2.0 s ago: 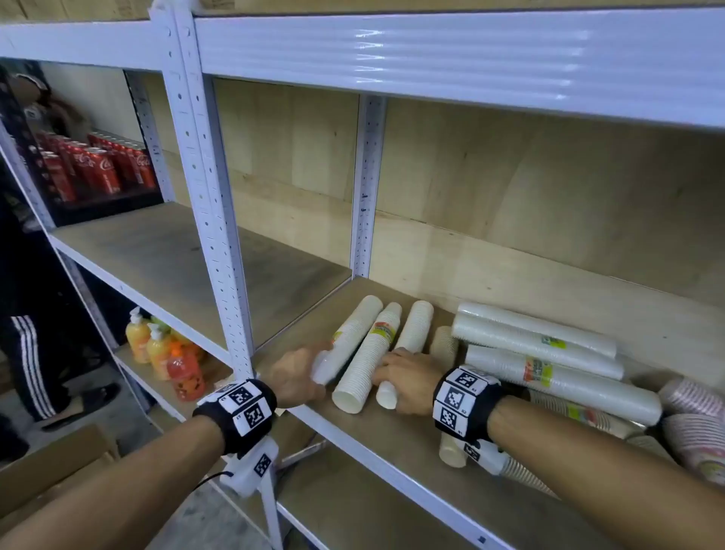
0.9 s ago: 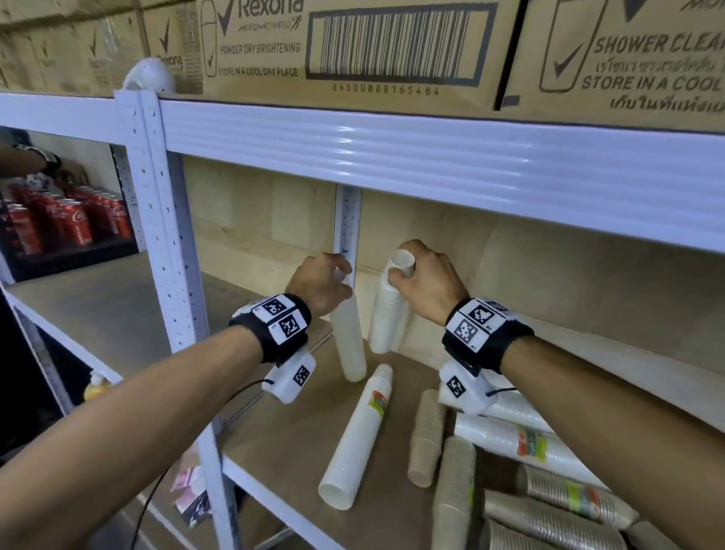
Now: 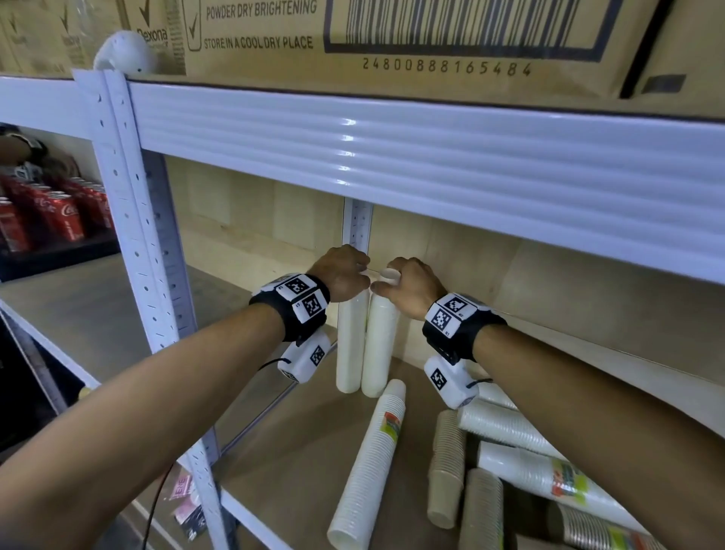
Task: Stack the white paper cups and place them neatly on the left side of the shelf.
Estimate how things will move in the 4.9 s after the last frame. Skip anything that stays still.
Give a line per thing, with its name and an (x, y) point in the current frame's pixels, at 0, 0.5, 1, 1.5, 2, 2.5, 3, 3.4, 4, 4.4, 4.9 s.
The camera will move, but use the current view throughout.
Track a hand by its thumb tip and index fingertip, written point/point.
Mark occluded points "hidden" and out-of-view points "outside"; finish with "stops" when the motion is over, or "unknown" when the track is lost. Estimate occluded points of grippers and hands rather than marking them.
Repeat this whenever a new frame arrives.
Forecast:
white paper cup stack: (351, 335) (346, 335) (347, 333) (348, 331) (352, 336) (367, 392) stops
white paper cup stack: (381, 336) (378, 337) (377, 335) (377, 334) (383, 351) stops
white paper cup stack: (369, 465) (369, 465) (369, 465) (369, 465) (369, 465) (369, 465) (370, 474) (369, 467) (375, 458) (404, 387) (369, 339)
white paper cup stack: (561, 481) (561, 481) (561, 481) (561, 481) (561, 481) (561, 481) (565, 482) (584, 489) (582, 477) (536, 409) (453, 360)
left hand: (365, 277)/(367, 262) (367, 274)/(371, 258) (365, 272)/(368, 257) (363, 271)/(358, 274) (370, 260)/(368, 242) (413, 324)/(405, 299) (403, 451)/(381, 402) (389, 491)/(371, 423) (384, 483)/(369, 438) (405, 433)/(385, 365) (376, 387)/(359, 335)
right hand: (374, 283)/(385, 272) (374, 282)/(389, 259) (373, 281)/(387, 262) (373, 281)/(382, 269) (389, 293)/(402, 251) (458, 388)/(464, 338) (513, 479)/(512, 427) (538, 489)/(524, 447) (530, 482)/(528, 438) (487, 412)/(497, 364) (416, 329)/(437, 298)

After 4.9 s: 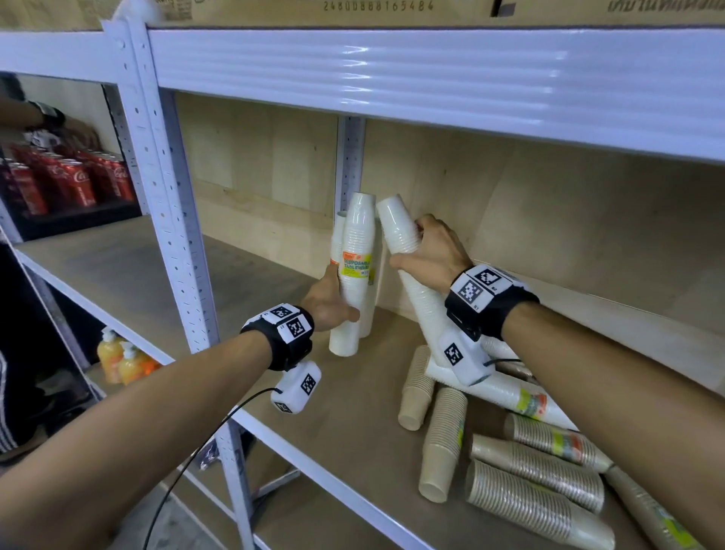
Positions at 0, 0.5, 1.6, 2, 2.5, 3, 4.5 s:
white paper cup stack: (353, 276) (336, 279) (339, 292) (340, 293) (331, 285) (329, 285) (336, 283)
white paper cup stack: (424, 289) (373, 280) (367, 293) (368, 292) (359, 287) (356, 289) (367, 285)
white paper cup stack: (510, 394) (510, 394) (510, 394) (510, 394) (510, 394) (510, 394) (530, 392)
left hand: (359, 315)/(346, 274) (341, 321)/(332, 284) (353, 249)/(345, 234) (352, 252)/(348, 237) (343, 245)/(338, 233) (346, 230)/(338, 211) (484, 395)/(495, 365)
right hand: (391, 261)/(411, 236) (360, 267)/(385, 245) (365, 262)/(372, 246) (365, 257)/(376, 238) (357, 254)/(373, 235) (360, 249)/(378, 229) (541, 370)/(539, 341)

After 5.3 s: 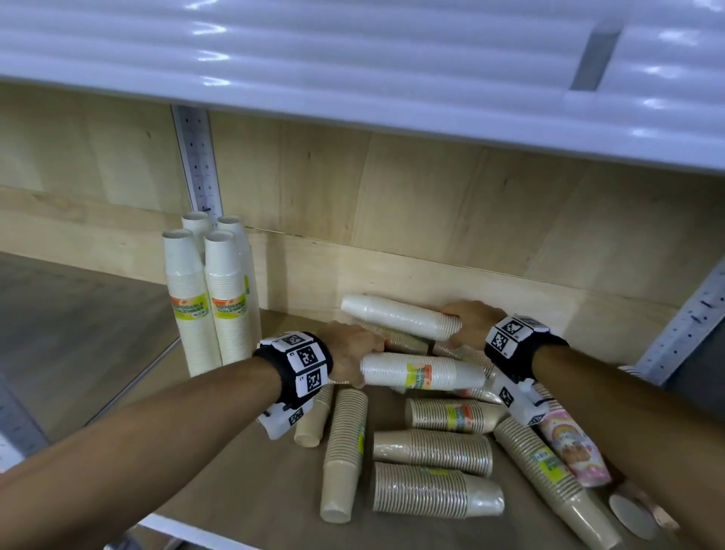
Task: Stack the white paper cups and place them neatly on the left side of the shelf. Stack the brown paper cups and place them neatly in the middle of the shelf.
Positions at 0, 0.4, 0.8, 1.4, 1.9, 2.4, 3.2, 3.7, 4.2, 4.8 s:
white paper cup stack: (410, 372) (364, 335) (270, 309) (162, 331) (177, 342) (156, 356) (145, 363) (146, 364) (158, 345) (158, 345)
white paper cup stack: (406, 318) (424, 259) (358, 250) (228, 312) (227, 333) (208, 350) (200, 352) (203, 348) (197, 351) (197, 351)
left hand: (363, 386)/(377, 355) (326, 372)/(336, 332) (283, 357)/(280, 305) (199, 376)/(185, 337) (205, 385)/(194, 348) (185, 279)/(164, 257) (173, 274)/(170, 257) (179, 264)/(171, 239) (269, 248)/(263, 217) (317, 412)/(306, 371)
right hand: (444, 345)/(439, 317) (447, 317)/(452, 282) (362, 307)/(377, 276) (228, 370)/(247, 327) (220, 393)/(234, 348) (188, 318)/(207, 283) (193, 286)/(201, 274) (197, 283)/(204, 238) (266, 330)/(259, 301) (342, 483)/(322, 433)

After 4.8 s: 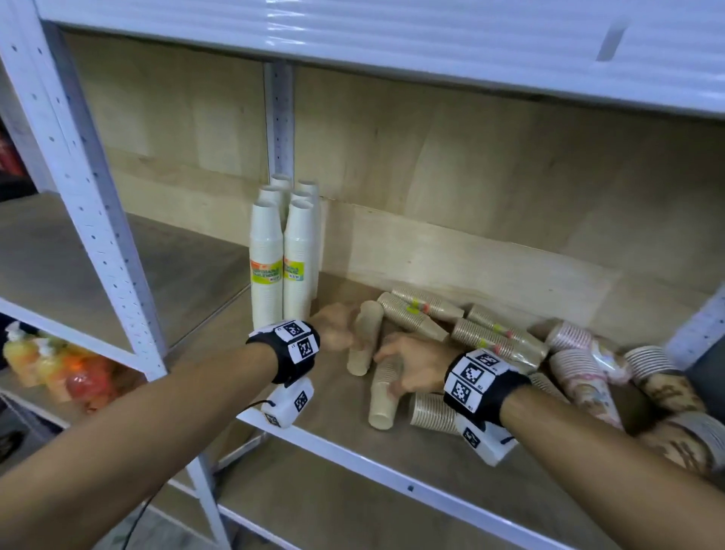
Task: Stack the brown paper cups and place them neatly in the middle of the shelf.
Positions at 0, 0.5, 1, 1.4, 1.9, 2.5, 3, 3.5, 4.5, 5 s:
brown paper cup stack: (365, 338) (366, 336) (369, 332) (355, 311) (358, 315) (360, 312) (359, 290) (360, 269) (368, 276) (367, 265)
brown paper cup stack: (386, 388) (382, 382) (376, 372) (394, 326) (395, 312) (396, 309) (394, 282) (392, 250) (394, 251) (400, 249)
left hand: (369, 344)/(360, 314) (367, 358)/(359, 320) (348, 353)/(352, 333) (351, 312)/(349, 289) (370, 290)/(373, 273) (364, 282)/(378, 278) (374, 257)/(364, 254) (363, 231)/(358, 220) (363, 237)/(358, 234) (399, 242)/(400, 229)
right hand: (389, 394)/(372, 359) (389, 415)/(367, 382) (377, 405)/(354, 381) (389, 330)/(385, 303) (391, 303)/(394, 281) (392, 292)/(385, 277) (385, 264)/(382, 253) (380, 243)/(379, 230) (384, 250)/(373, 246) (415, 268)/(411, 255)

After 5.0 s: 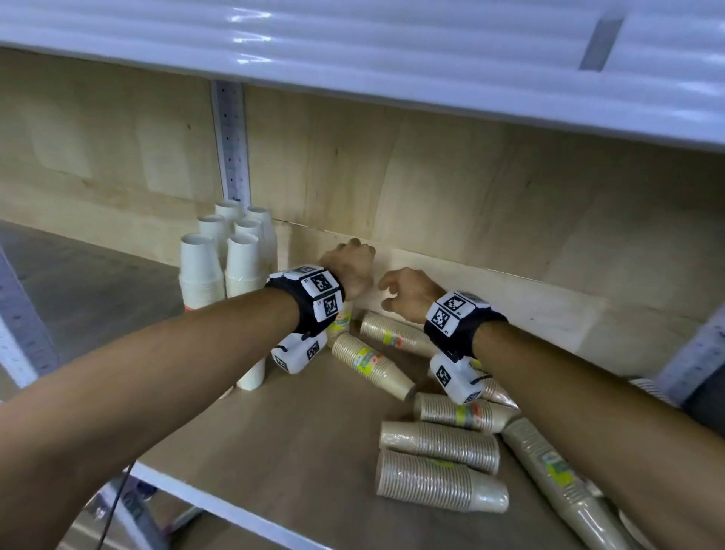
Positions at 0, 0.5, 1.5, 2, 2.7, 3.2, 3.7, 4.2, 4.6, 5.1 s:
brown paper cup stack: (372, 365) (372, 365) (382, 367) (394, 363) (390, 371) (386, 378) (389, 379) (387, 378) (385, 378) (349, 369)
brown paper cup stack: (464, 413) (464, 413) (464, 414) (452, 393) (424, 374) (421, 379) (423, 378) (421, 378) (420, 377) (387, 363)
left hand: (364, 274)/(366, 259) (396, 364)/(408, 340) (393, 393)/(412, 379) (400, 362)/(408, 338) (403, 346)/(406, 320) (401, 341)/(411, 314) (410, 335)/(409, 315) (412, 333)/(413, 314) (405, 334)/(411, 320) (366, 317)/(372, 305)
right hand: (383, 303)/(380, 287) (465, 387)/(456, 362) (484, 433)/(475, 409) (477, 390)/(473, 366) (430, 363)/(421, 335) (412, 341)/(424, 322) (424, 344)/(425, 328) (428, 343)/(423, 327) (423, 343)/(419, 326) (391, 329)/(387, 308)

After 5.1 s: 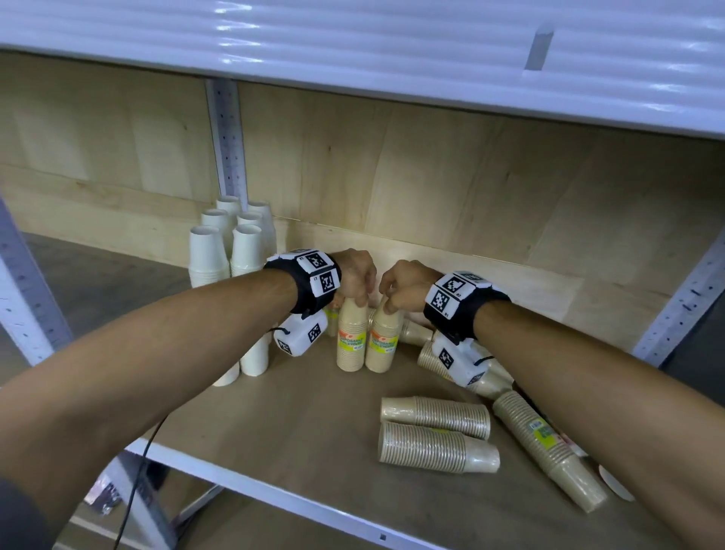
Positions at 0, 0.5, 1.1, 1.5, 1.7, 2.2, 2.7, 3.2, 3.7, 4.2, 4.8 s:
brown paper cup stack: (352, 335) (311, 315) (299, 315) (306, 328) stops
brown paper cup stack: (384, 336) (345, 313) (330, 314) (334, 319) stops
brown paper cup stack: (437, 449) (437, 449) (437, 449) (437, 449) (437, 449) (437, 449) (437, 449) (437, 461) (406, 426) (385, 348) (392, 363)
brown paper cup stack: (436, 414) (436, 414) (436, 414) (436, 414) (436, 414) (436, 414) (436, 414) (450, 422) (445, 393) (446, 351) (426, 369)
left hand: (363, 300)/(367, 290) (322, 286)/(326, 278) (310, 280)/(314, 274) (331, 268)/(332, 258) (362, 276)/(367, 262) (435, 367)/(437, 350) (435, 455)/(436, 423) (427, 479)/(427, 443) (385, 442)/(411, 404) (383, 380)/(392, 341) (396, 394)/(397, 354)
right hand: (386, 311)/(381, 293) (349, 296)/(345, 280) (335, 297)/(332, 284) (354, 303)/(352, 281) (379, 326)/(379, 301) (435, 389)/(436, 359) (449, 432)/(450, 414) (447, 441)/(437, 408) (458, 412)/(453, 383) (435, 377)/(442, 338) (416, 395)/(414, 354)

